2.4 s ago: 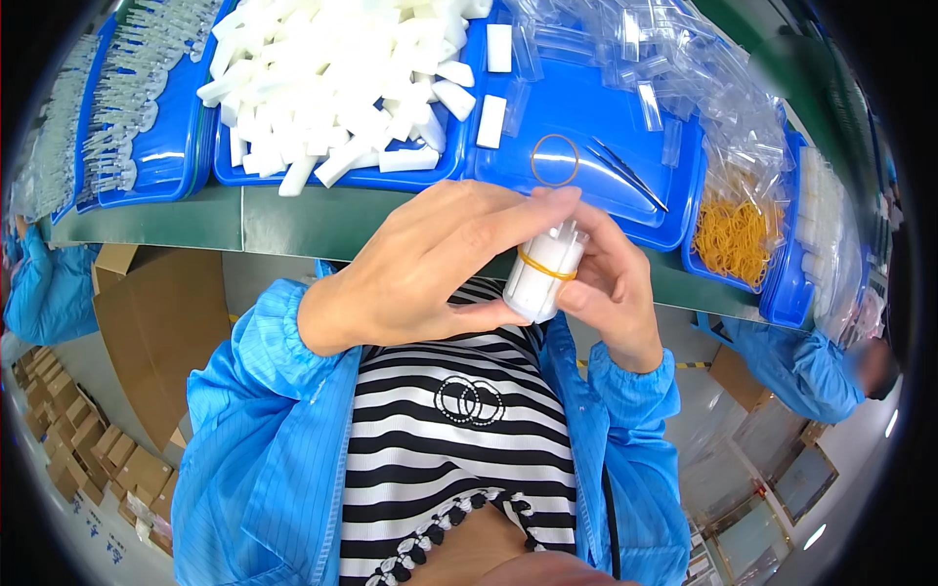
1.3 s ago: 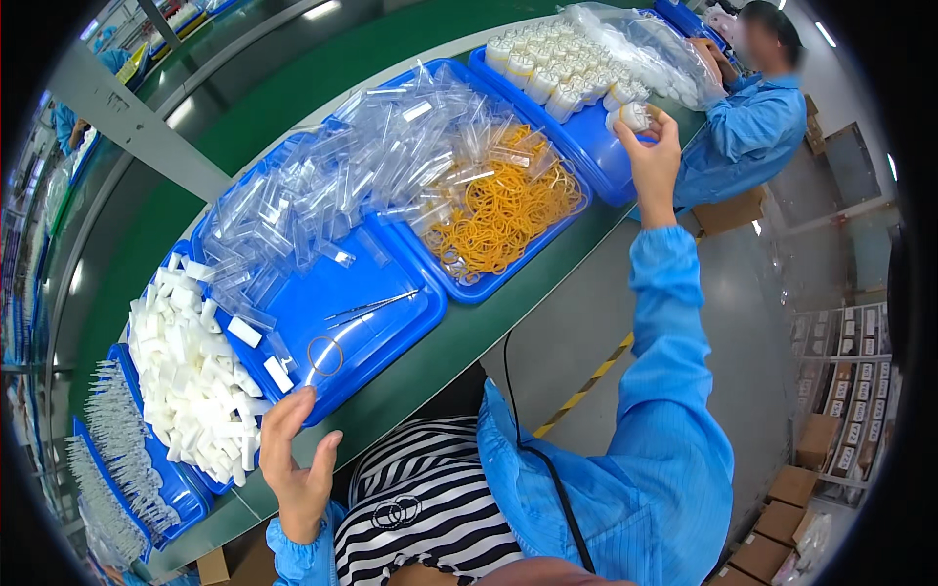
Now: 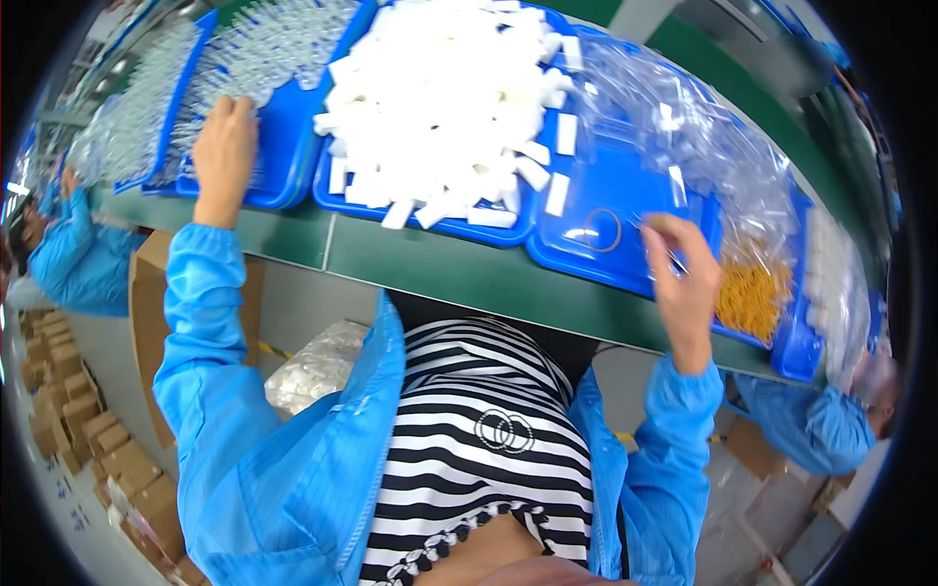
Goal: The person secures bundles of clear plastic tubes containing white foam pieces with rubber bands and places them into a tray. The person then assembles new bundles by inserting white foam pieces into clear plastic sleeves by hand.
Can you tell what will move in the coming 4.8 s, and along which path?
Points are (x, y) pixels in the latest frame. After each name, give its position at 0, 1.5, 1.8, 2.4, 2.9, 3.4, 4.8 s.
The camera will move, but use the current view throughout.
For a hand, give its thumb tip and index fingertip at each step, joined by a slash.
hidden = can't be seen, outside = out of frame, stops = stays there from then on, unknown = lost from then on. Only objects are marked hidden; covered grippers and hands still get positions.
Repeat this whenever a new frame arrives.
white pronged plastic holder: hidden (553, 222) (554, 223) (560, 253) (562, 276) (539, 258) (525, 255)
white foam piece: (557, 193) hidden hidden (626, 211) (605, 242) (566, 264) (540, 251)
white foam piece: (566, 133) (566, 133) (566, 133) (566, 133) (566, 133) (566, 133) (580, 173)
left hand: (255, 118)/(250, 109) (533, 271)/(546, 257) (538, 273)/(546, 260) (541, 289)/(557, 277) (538, 302)/(560, 289) (522, 284)/(532, 269) (511, 284)/(522, 267)
right hand: (658, 234)/(663, 221) (595, 201)/(587, 183) (606, 198)/(595, 179) (634, 213)/(632, 182) (619, 241)/(614, 221) (597, 247)/(582, 230) (586, 192)/(586, 163)

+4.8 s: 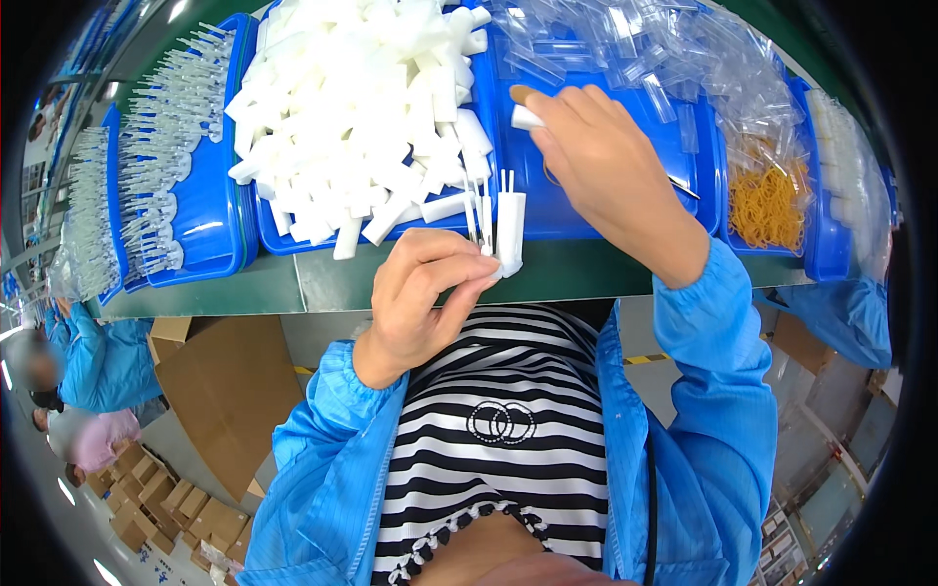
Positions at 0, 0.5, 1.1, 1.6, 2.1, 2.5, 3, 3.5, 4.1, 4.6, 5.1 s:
white pronged plastic holder: (494, 237) (532, 246) (539, 245) (496, 255) (429, 246) (503, 241) (519, 244) (520, 257) (515, 229) (514, 234) (452, 229)
white foam piece: (510, 227) (552, 241) (564, 239) hidden hidden hidden hidden hidden hidden hidden hidden
white foam piece: (528, 117) (590, 161) (561, 200) (503, 244) hidden hidden hidden hidden hidden hidden hidden
white foam piece: hidden hidden hidden hidden (455, 160) (528, 212) (564, 180) (548, 185) (531, 211) hidden hidden
left hand: (490, 271)/(492, 256) (518, 280)/(534, 267) (518, 278)/(547, 265) (494, 276)/(475, 256) (443, 275)/(432, 271) (493, 292)/(510, 270) (501, 291)/(523, 275) (504, 301)/(522, 286) (494, 272)/(518, 258) (500, 263)/(485, 238) (444, 259)/(439, 251)
right hand: (545, 135)/(532, 102) (603, 164)/(578, 138) (589, 188)/(561, 158) (534, 220)/(508, 188) (469, 177)/(474, 146) (518, 228)/(526, 182) (588, 178)/(580, 148) (584, 160)/(565, 151) (547, 190)/(536, 165) (533, 219)/(540, 194) (491, 170)/(485, 135)

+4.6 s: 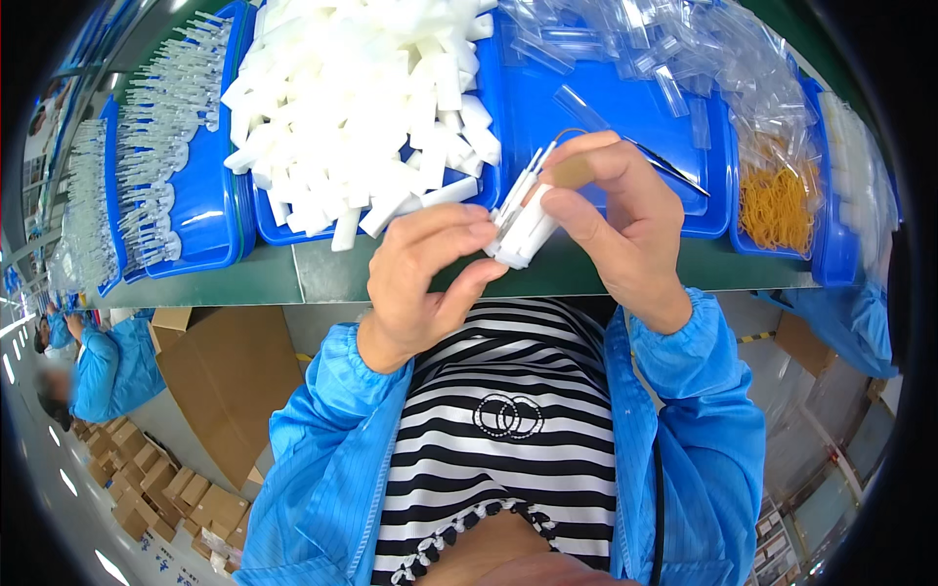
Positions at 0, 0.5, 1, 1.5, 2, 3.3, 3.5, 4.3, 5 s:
white pronged plastic holder: (517, 227) (453, 221) (509, 207) (511, 197) (522, 220) (488, 227) (511, 237) (505, 241) (548, 219)
white foam piece: (482, 144) (485, 139) (543, 214) (541, 236) (545, 199) hidden hidden hidden hidden
white foam piece: hidden hidden hidden hidden hidden (505, 91) (540, 141) (513, 237) hidden
left hand: (503, 257)/(487, 231) (445, 252)/(440, 244) (494, 258)/(512, 240) (499, 257)/(516, 237) (501, 279)/(531, 257) (478, 265)/(495, 260) (496, 291)/(518, 272) (489, 284)/(514, 265) (516, 267)/(510, 190)
right hand: (537, 212)/(545, 186) (494, 160)/(488, 124) (547, 234)/(538, 186) (555, 238)/(539, 208) (564, 171)/(550, 143) (527, 84)/(511, 60) (555, 122)/(541, 100) (547, 218)/(523, 205) (595, 239)/(607, 195)

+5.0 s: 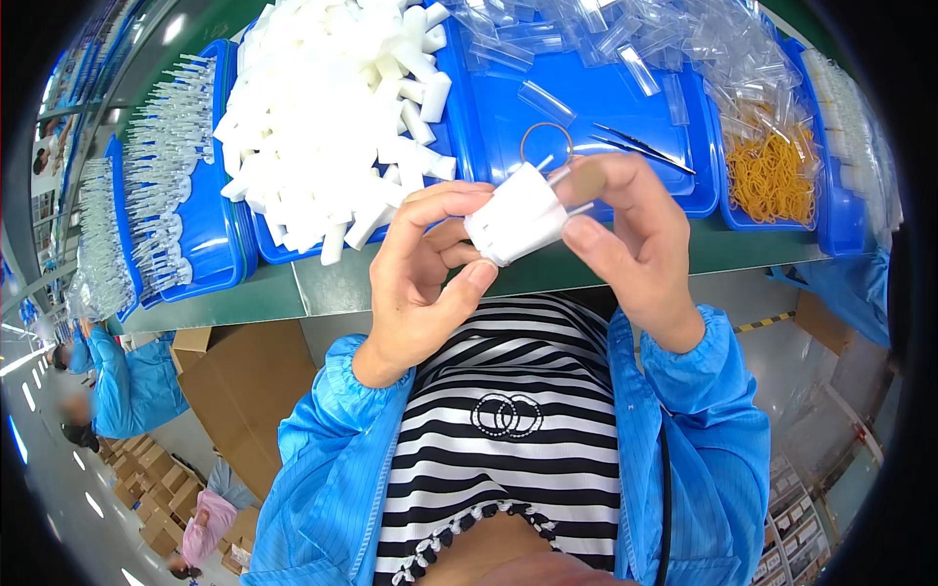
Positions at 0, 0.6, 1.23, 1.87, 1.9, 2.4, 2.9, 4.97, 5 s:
white pronged plastic holder: (514, 217) (527, 240) (518, 239) (497, 210) (497, 210) (493, 212) (490, 220) (512, 234) (516, 237)
clear plastic sleeve: (547, 103) (547, 103) (547, 103) (540, 96) (540, 96) (558, 167) (546, 204) (535, 251) (536, 253)
left hand: (491, 267)/(475, 193) (512, 273)/(510, 213) (514, 266)/(514, 216) (494, 241)/(481, 204) (492, 241)/(479, 204) (492, 238)/(482, 209) (494, 241)/(487, 212) (480, 265)/(466, 201) (486, 265)/(474, 202)
right hand: (563, 232)/(571, 186) (542, 232)/(537, 196) (542, 241)/(540, 208) (564, 103)/(550, 79) (567, 104)/(552, 78) (563, 186)/(583, 126) (544, 218)/(570, 162) (551, 259)/(564, 196) (549, 258)/(562, 197)

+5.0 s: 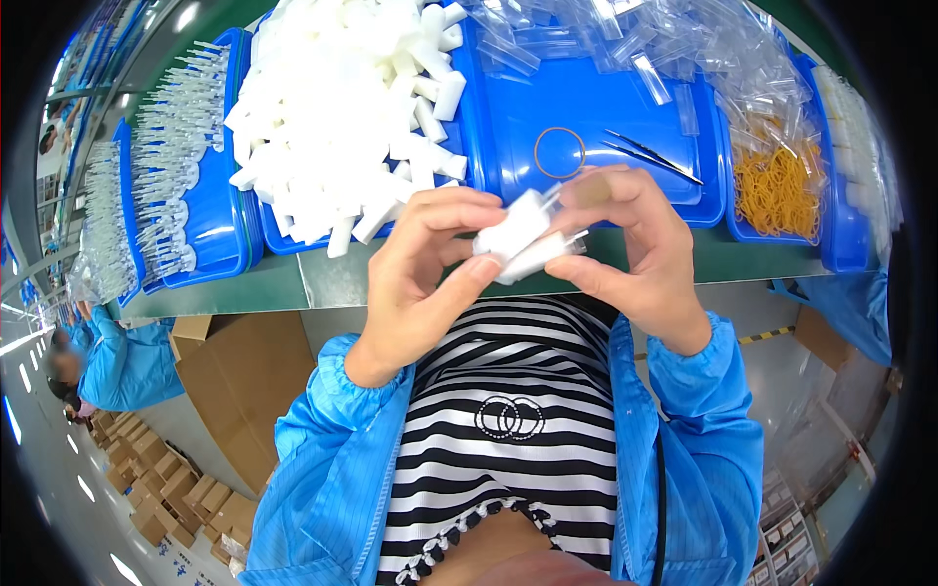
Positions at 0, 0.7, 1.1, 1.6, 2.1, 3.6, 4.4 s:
white pronged plastic holder: (523, 237) (528, 236) (510, 220) (506, 221) (502, 207) (501, 220) (524, 235)
clear plastic sleeve: hidden hidden hidden hidden (573, 148) (560, 207) (543, 247)
left hand: (492, 265)/(484, 201) (506, 260)/(508, 212) (497, 253)/(492, 209) (491, 251)/(486, 209) (489, 235)/(484, 197) (501, 240)/(493, 209) (500, 278)/(480, 236)
right hand: (555, 260)/(571, 200) (564, 259)/(566, 215) (542, 63)/(539, 33) (560, 115)/(536, 79) (569, 166)/(587, 110) (560, 213)/(580, 172) (551, 247)/(573, 193)

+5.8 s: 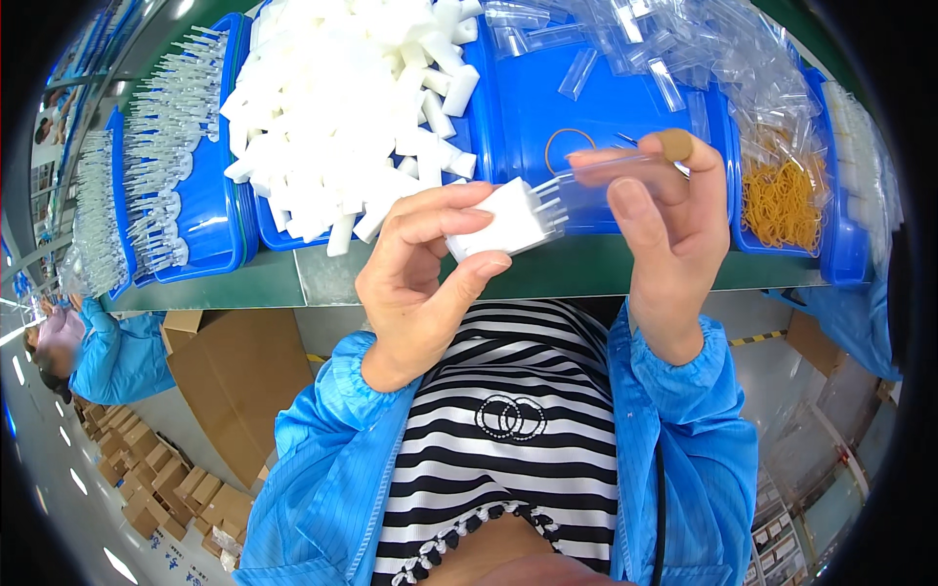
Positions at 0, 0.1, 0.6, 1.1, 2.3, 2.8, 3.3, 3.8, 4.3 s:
white pronged plastic holder: (503, 223) (502, 223) (504, 224) (510, 231) (539, 229) (526, 233) (515, 219) (520, 219) (527, 227)
clear plastic sleeve: (613, 170) (611, 170) (565, 214) (569, 224) (554, 245) hidden hidden hidden hidden
clear plastic sleeve: (577, 73) (577, 73) (577, 73) (577, 73) (577, 73) (577, 73) (568, 88) (621, 183) (590, 207)
left hand: (504, 263)/(480, 214) (505, 262)/(480, 216) (508, 255)/(493, 214) (508, 255)/(501, 226) (503, 269)/(497, 223) (506, 260)/(501, 208) (473, 226)/(483, 195) (499, 249)/(498, 205) (512, 254)/(514, 216)
right hand: (616, 181)/(636, 132) (618, 183)/(639, 136) (572, 220)/(600, 171) (561, 236)/(596, 189) (567, 241)/(593, 192) (563, 262)/(573, 210) (595, 97)/(562, 67) (610, 171)/(647, 147) (568, 203)/(628, 184)

